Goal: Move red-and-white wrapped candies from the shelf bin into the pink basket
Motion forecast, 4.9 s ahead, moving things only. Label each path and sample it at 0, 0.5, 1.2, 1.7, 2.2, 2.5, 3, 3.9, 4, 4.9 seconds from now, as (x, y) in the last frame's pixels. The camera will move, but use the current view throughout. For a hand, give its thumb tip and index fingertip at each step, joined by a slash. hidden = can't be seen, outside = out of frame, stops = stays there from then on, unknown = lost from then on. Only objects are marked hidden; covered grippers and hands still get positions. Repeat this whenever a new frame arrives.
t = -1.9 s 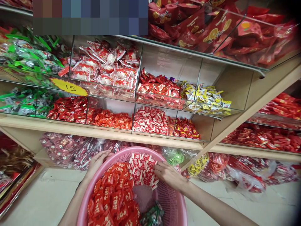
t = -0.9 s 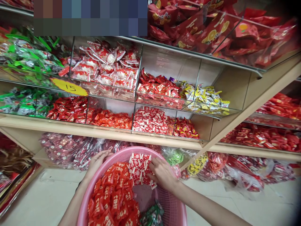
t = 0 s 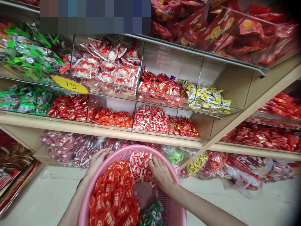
right hand: (150, 176)/(149, 162) (149, 176)/(148, 163) (147, 178)/(145, 164) (148, 175)/(144, 168) unknown

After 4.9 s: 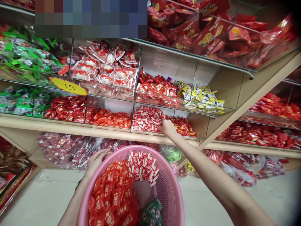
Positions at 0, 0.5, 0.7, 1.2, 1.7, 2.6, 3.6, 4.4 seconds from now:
pink plastic basket: (132, 193) (132, 195) (132, 197) (132, 201) stops
red-and-white wrapped candy: (163, 121) (150, 158) (150, 163) (148, 163) (150, 164) hidden hidden hidden
red-and-white wrapped candy: hidden hidden hidden hidden hidden (161, 122) (138, 157) (136, 164)
right hand: (162, 126)/(162, 124) (151, 162)/(151, 158) (151, 167)/(152, 165) (151, 166)/(150, 167) (150, 165)/(152, 166) (159, 128)/(160, 125) (143, 165)/(141, 162) (137, 171)/(138, 168)

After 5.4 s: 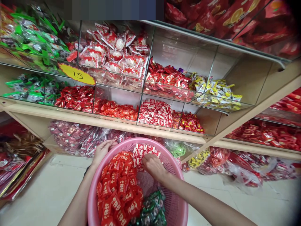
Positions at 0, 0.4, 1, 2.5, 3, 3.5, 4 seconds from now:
pink plastic basket: (138, 188) (137, 186) (136, 189) (144, 165) (143, 159) (146, 163) (146, 163)
few red-and-white wrapped candies: hidden hidden hidden (160, 111) (163, 108) (164, 116) (165, 116)
right hand: (146, 162)/(145, 164) (145, 164)/(143, 164) (142, 164)/(140, 164) (163, 113)/(161, 113) (162, 115)/(163, 111) (163, 116)/(163, 114) (163, 116)/(164, 114)

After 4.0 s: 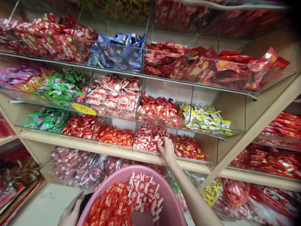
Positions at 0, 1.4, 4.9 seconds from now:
few red-and-white wrapped candies: (161, 142) (153, 185) hidden
left hand: (81, 196)/(84, 194) (64, 186)/(65, 171) (158, 152)/(156, 154)
right hand: (160, 142)/(160, 140) (152, 183)/(150, 180) unknown

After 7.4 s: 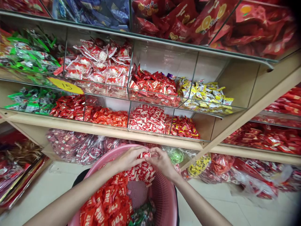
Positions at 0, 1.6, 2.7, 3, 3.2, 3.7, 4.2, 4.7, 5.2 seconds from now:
pink plastic basket: (127, 195) (127, 195) (127, 195) (127, 195) (127, 195) (125, 194) (124, 192) (126, 187) (127, 182)
red-and-white wrapped candy: hidden hidden (159, 120) (160, 121) (160, 120) (150, 157) (147, 157) stops
left hand: (146, 160)/(151, 153) (140, 158)/(141, 159) (131, 156)/(132, 156) (99, 155)/(101, 154) (94, 159)/(95, 159) (95, 164)/(96, 162) (95, 165)/(96, 164) (94, 167)/(96, 164) (94, 167)/(95, 165)
right hand: (147, 159)/(149, 153) (145, 164)/(144, 160) (160, 124)/(158, 125) (161, 125)/(159, 125) (162, 125)/(161, 124) (153, 160)/(150, 157) (152, 159)/(148, 157) (150, 158)/(147, 157) (152, 160)/(147, 158)

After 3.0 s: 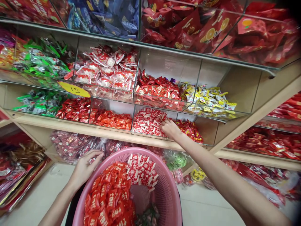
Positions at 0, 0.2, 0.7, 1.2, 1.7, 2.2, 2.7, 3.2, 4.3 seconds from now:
pink plastic basket: (129, 197) (129, 197) (129, 198) (129, 196) (129, 191) (131, 185) (133, 180) (132, 186) (131, 198)
red-and-white wrapped candy: (163, 124) (164, 124) (153, 161) (151, 160) (149, 159) (149, 158) hidden hidden hidden
few red-and-white wrapped candies: hidden hidden hidden hidden hidden hidden (160, 119) (158, 119) (141, 160)
left hand: (103, 157)/(105, 156) (98, 161)/(99, 161) (99, 166)/(100, 165) (99, 168)/(100, 166) (97, 169)/(99, 166) (98, 170)/(99, 167) (97, 170)/(98, 167) (98, 170)/(99, 166) (141, 167)/(146, 155)
right hand: (164, 128)/(162, 128) (165, 128)/(164, 127) (156, 163)/(154, 161) (155, 162)/(151, 160) (153, 161)/(150, 161) (155, 163)/(150, 161) (156, 125)/(158, 120) (157, 122)/(156, 123) (144, 158)/(143, 160)

